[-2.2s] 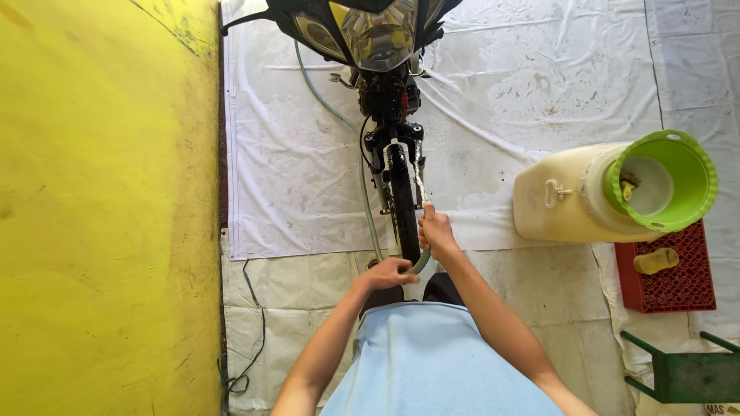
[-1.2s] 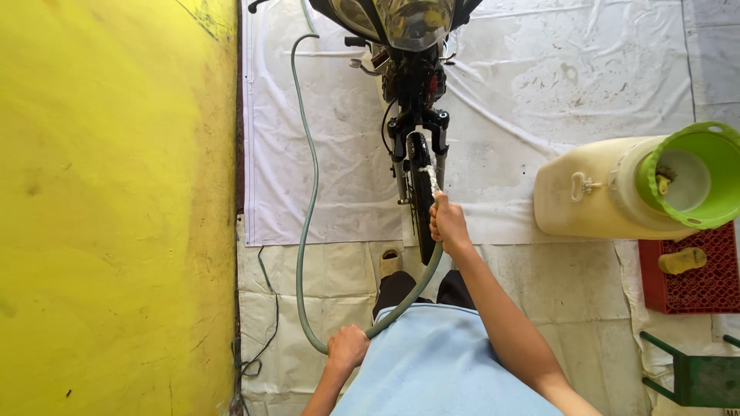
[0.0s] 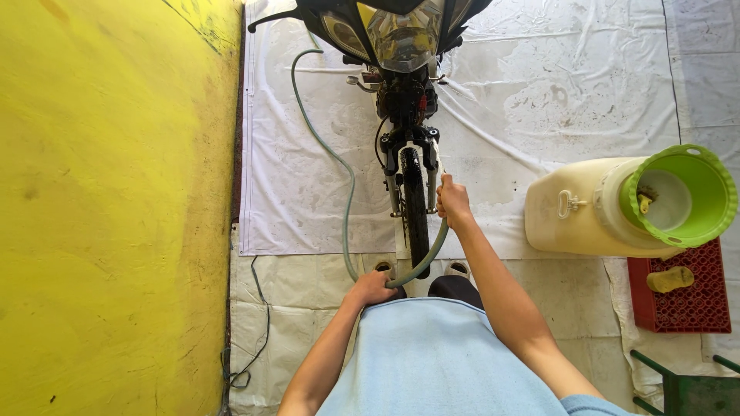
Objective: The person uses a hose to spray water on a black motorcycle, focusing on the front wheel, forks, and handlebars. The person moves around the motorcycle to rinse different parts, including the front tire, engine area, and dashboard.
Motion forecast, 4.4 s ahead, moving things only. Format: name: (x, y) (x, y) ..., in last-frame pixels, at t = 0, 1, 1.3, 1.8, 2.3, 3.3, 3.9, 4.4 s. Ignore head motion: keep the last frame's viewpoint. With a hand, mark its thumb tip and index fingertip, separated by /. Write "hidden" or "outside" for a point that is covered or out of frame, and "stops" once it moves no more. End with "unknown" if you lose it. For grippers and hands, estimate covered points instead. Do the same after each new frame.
green garden hose: (346, 222) (350, 216) (354, 213) (358, 211) (357, 210) (358, 213) (349, 224) (364, 213)
left hand: (398, 291)/(388, 292) (426, 258)/(413, 283) (426, 254)/(417, 281) (429, 251)/(427, 274) (430, 231)/(429, 258) (420, 245)/(419, 271) (413, 251)/(413, 278) (439, 253)/(431, 277)
right hand: (444, 173)/(446, 193) (423, 196)/(426, 213) (423, 193)/(426, 208) (422, 190)/(425, 205) (426, 175)/(423, 191) (410, 191)/(411, 207) (404, 201)/(405, 216) (441, 196)/(438, 213)

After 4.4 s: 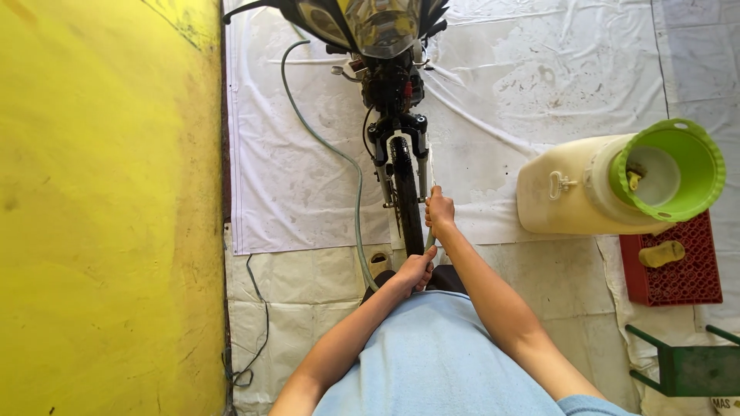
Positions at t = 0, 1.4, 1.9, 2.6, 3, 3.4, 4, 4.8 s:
green garden hose: (357, 208) (358, 197) (355, 196) (353, 205) (350, 207) (354, 209) (366, 200) (359, 192)
left hand: (435, 244)/(428, 269) (421, 206)/(418, 235) (434, 237)/(427, 261) (421, 231)/(416, 260) (416, 234)/(415, 263) (427, 244)/(422, 271) (441, 245)/(432, 270) (429, 242)/(421, 270)
right hand: (434, 186)/(432, 204) (408, 143)/(408, 163) (435, 178)/(433, 196) (412, 172)/(413, 191) (398, 177)/(403, 196) (409, 186)/(413, 205) (441, 185)/(439, 203) (420, 181)/(420, 199)

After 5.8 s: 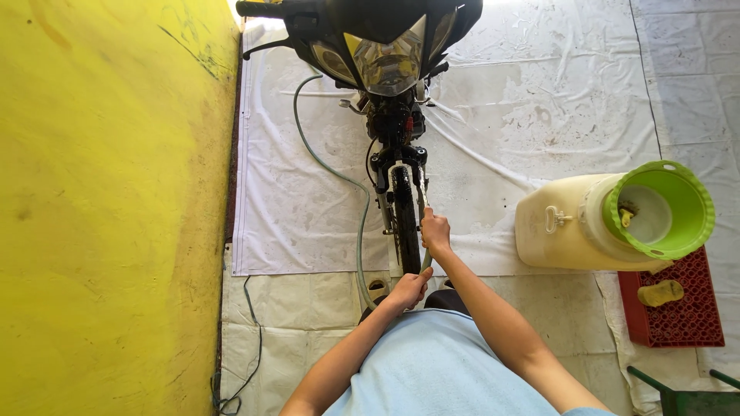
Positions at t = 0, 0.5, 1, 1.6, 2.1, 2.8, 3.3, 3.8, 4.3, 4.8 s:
green garden hose: (363, 220) (366, 217) (361, 219) (365, 213) (351, 199) (359, 199) (365, 200) (364, 200) (359, 205) (334, 217)
left hand: (432, 266)/(422, 291) (426, 259)/(418, 286) (425, 257)/(417, 285) (427, 242)/(422, 270) (422, 199)/(417, 232) (438, 195)/(428, 228) (450, 199)/(437, 232) (461, 195)/(444, 226) (429, 199)/(421, 232) (387, 208)/(388, 239)
right hand: (428, 208)/(425, 226) (414, 200)/(414, 222) (415, 199)/(416, 219) (414, 178)/(413, 199) (403, 118)/(403, 145) (437, 109)/(434, 133) (455, 113)/(451, 139) (480, 106)/(472, 132) (422, 119)/(418, 142) (359, 134)/(362, 158)

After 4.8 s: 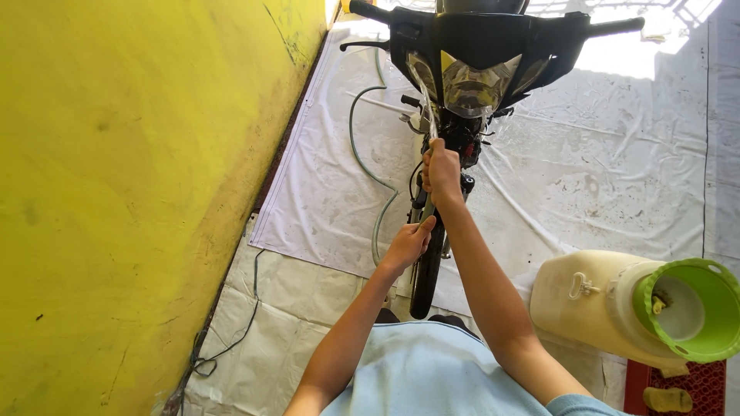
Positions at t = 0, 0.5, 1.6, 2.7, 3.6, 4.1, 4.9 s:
green garden hose: (384, 209) (387, 207) (399, 207) (398, 201) (392, 232) (387, 235) (382, 237)
left hand: (433, 216)/(424, 246) (436, 213)/(428, 242) (461, 228)/(445, 257) (466, 213)/(451, 241) (449, 294)/(434, 317) (451, 306)/(434, 327) (434, 298)/(420, 323)
right hand: (433, 140)/(429, 162) (435, 136)/(433, 159) (476, 153)/(469, 173) (482, 133)/(473, 153) (462, 233)/(458, 248) (469, 249)/(463, 262) (434, 237)/(433, 256)

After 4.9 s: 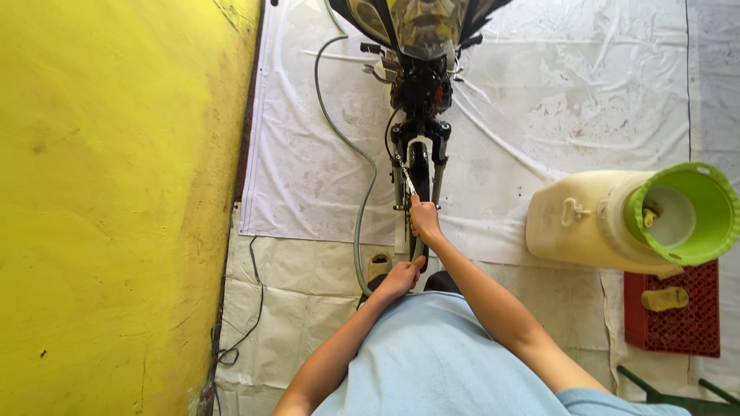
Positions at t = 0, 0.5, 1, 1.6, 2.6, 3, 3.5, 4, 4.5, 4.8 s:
green garden hose: (362, 206) (366, 204) (374, 196) (370, 200) (369, 196) (372, 190) (373, 192) (375, 195) (368, 201) (363, 202)
left hand: (425, 256)/(416, 282) (438, 245)/(426, 270) (439, 251)/(428, 275) (439, 250)/(428, 276) (433, 238)/(424, 263) (434, 219)/(425, 244) (437, 241)/(425, 264) (441, 251)/(427, 273) (426, 242)/(418, 267) (422, 245)/(417, 270)
right hand: (415, 195)/(416, 216) (440, 182)/(436, 198) (434, 188)/(434, 209) (436, 188)/(439, 206) (433, 175)/(434, 191) (432, 150)/(432, 169) (443, 177)/(440, 195) (454, 191)/(450, 207) (421, 178)/(422, 198) (415, 184)/(417, 203)

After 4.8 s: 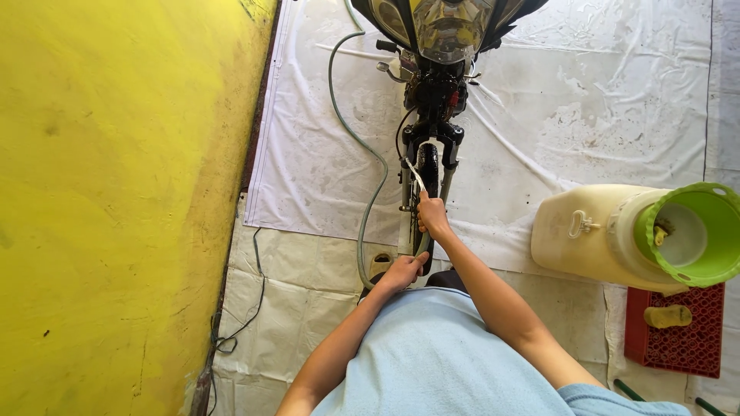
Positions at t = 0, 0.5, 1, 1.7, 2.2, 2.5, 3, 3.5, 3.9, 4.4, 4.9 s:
green garden hose: (370, 205) (380, 192) (393, 188) (381, 192) (392, 185) (390, 189) (375, 196) (382, 193) (386, 193) (378, 200) (384, 193)
left hand: (427, 251)/(421, 276) (436, 248)/(426, 272) (452, 249)/(438, 271) (435, 242)/(427, 267) (456, 240)/(441, 262) (452, 239)/(439, 262) (428, 244)/(421, 268) (447, 240)/(435, 262) (443, 238)/(432, 261) (432, 247)/(424, 270) (448, 242)/(435, 264)
right hand: (424, 189)/(424, 209) (430, 184)/(432, 205) (464, 184)/(462, 205) (429, 180)/(431, 200) (467, 175)/(465, 193) (463, 175)/(460, 194) (421, 181)/(422, 200) (460, 174)/(457, 194) (455, 173)/(451, 192) (429, 185)/(429, 205) (456, 176)/(452, 195)

